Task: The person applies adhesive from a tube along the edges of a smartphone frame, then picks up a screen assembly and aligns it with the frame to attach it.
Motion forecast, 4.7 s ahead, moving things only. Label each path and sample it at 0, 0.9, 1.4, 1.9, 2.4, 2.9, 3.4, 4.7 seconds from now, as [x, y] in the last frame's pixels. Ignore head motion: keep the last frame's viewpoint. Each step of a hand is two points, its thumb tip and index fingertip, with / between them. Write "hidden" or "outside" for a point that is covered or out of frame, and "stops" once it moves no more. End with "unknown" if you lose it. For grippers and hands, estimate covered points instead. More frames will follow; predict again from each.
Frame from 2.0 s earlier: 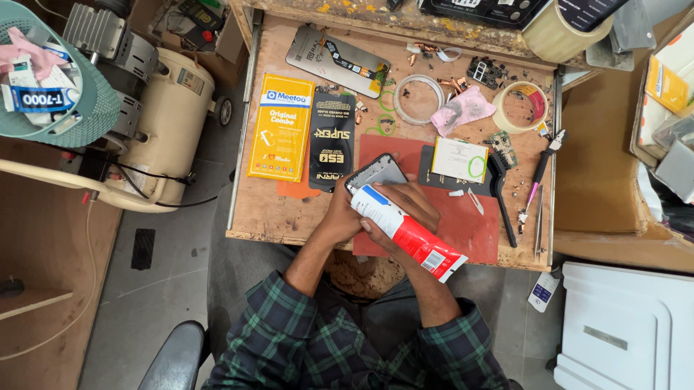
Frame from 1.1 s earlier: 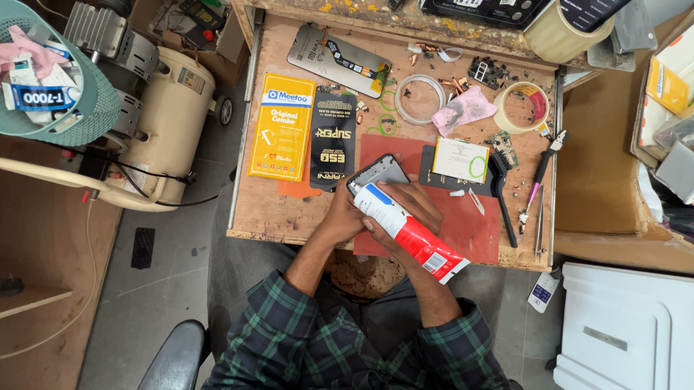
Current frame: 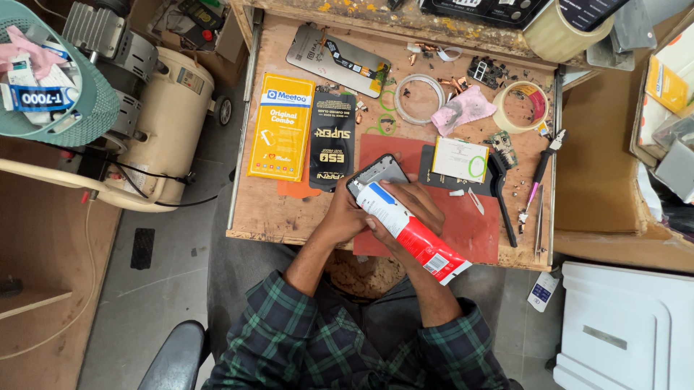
grey smartphone frame: [383, 178] [382, 176] [381, 175] [379, 175] [377, 175] [369, 178] [364, 185] [363, 187]
right hand: [366, 214]/[383, 184] [368, 212]/[387, 180] [370, 211]/[390, 178] [372, 211]/[393, 178] [375, 209]/[395, 177] stops

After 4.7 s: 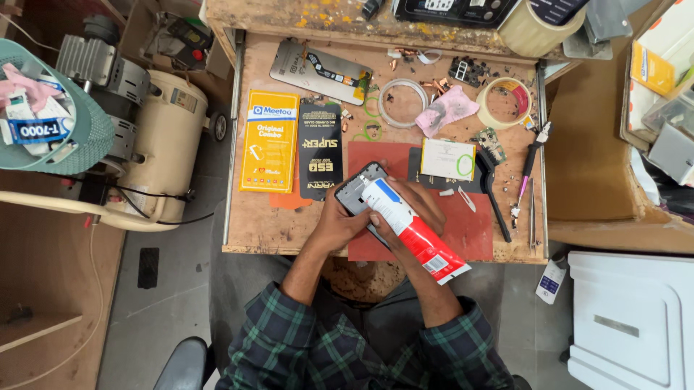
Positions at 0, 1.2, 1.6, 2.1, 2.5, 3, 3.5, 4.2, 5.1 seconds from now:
red and white adhesive tube: [412, 229] [417, 228] [417, 227] [472, 223] [463, 220] [428, 202] [433, 200] [513, 209] [397, 226]
grey smartphone frame: [358, 193] [363, 199] [363, 198] [369, 208] [360, 199] [352, 190] [356, 194] [376, 217] [366, 180]
left hand: [375, 208]/[379, 186] [379, 208]/[380, 186] [379, 208]/[379, 188] [372, 208]/[372, 169] [292, 177]/[349, 153] [307, 179]/[345, 151] [307, 174]/[347, 152] [391, 276]/[347, 170] [321, 178]/[369, 157]
right hand: [372, 212]/[391, 180] [375, 208]/[397, 178] [375, 206]/[398, 176] [463, 223]/[439, 172] [459, 218]/[431, 185] [435, 197]/[393, 185] [448, 196]/[405, 180] [557, 217]/[495, 206] [358, 215]/[370, 184]

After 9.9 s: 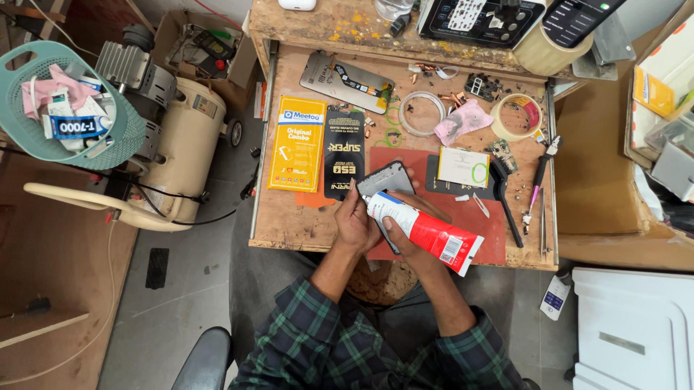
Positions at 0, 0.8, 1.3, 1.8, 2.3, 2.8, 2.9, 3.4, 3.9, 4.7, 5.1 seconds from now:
red and white adhesive tube: [422, 230] [424, 230] [426, 232] [427, 235] [429, 239] [428, 244] [428, 244] [430, 248] [432, 253] [431, 261] [444, 253]
grey smartphone frame: [389, 186] [392, 188] [392, 190] [390, 194] [390, 197] [390, 200] stops
right hand: [385, 217]/[392, 193] [388, 217]/[392, 195] [389, 220]/[393, 197] [391, 225]/[395, 200] [392, 229]/[397, 205] [394, 235]/[398, 210] [394, 236]/[398, 211] [395, 239]/[400, 215] [398, 243]/[402, 219] [396, 253]/[402, 225] [419, 251]/[411, 229]

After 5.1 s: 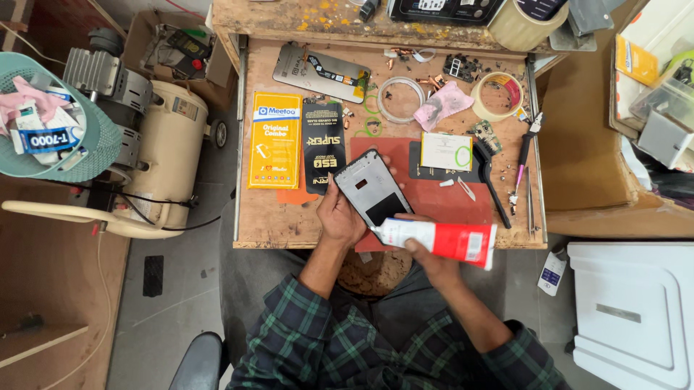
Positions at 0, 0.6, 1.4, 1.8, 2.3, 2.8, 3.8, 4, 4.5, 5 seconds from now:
red and white adhesive tube: [436, 239] [475, 230] [465, 243] [422, 254] [418, 255] [420, 252] [422, 250] stops
grey smartphone frame: [374, 193] [366, 195] [358, 196] [360, 194] stops
left hand: [326, 174]/[373, 153] [310, 175]/[352, 146] [299, 189]/[346, 148] [306, 187]/[354, 152] [308, 187]/[355, 152] [309, 186]/[357, 152] [312, 182]/[356, 150] stops
right hand: [410, 240]/[402, 218] [498, 231]/[451, 219] [469, 248]/[434, 225] [385, 253]/[391, 219] [375, 247]/[381, 213] [379, 243]/[387, 215] [384, 242]/[387, 218] [386, 242]/[389, 219] [389, 243]/[389, 221] [391, 244]/[390, 224]

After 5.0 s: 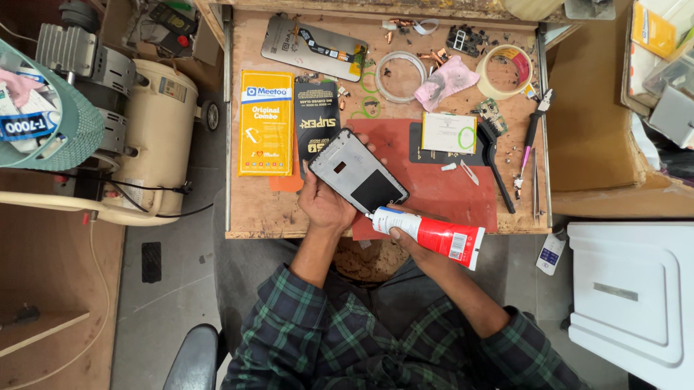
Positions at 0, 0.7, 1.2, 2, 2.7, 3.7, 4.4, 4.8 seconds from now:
red and white adhesive tube: [426, 234] [429, 236] [431, 238] [434, 239] [437, 240] stops
right hand: [391, 230]/[390, 209] [395, 233]/[393, 213] [399, 236]/[395, 216] [401, 237]/[398, 219] [404, 238]/[402, 219] [406, 237]/[406, 217] stops

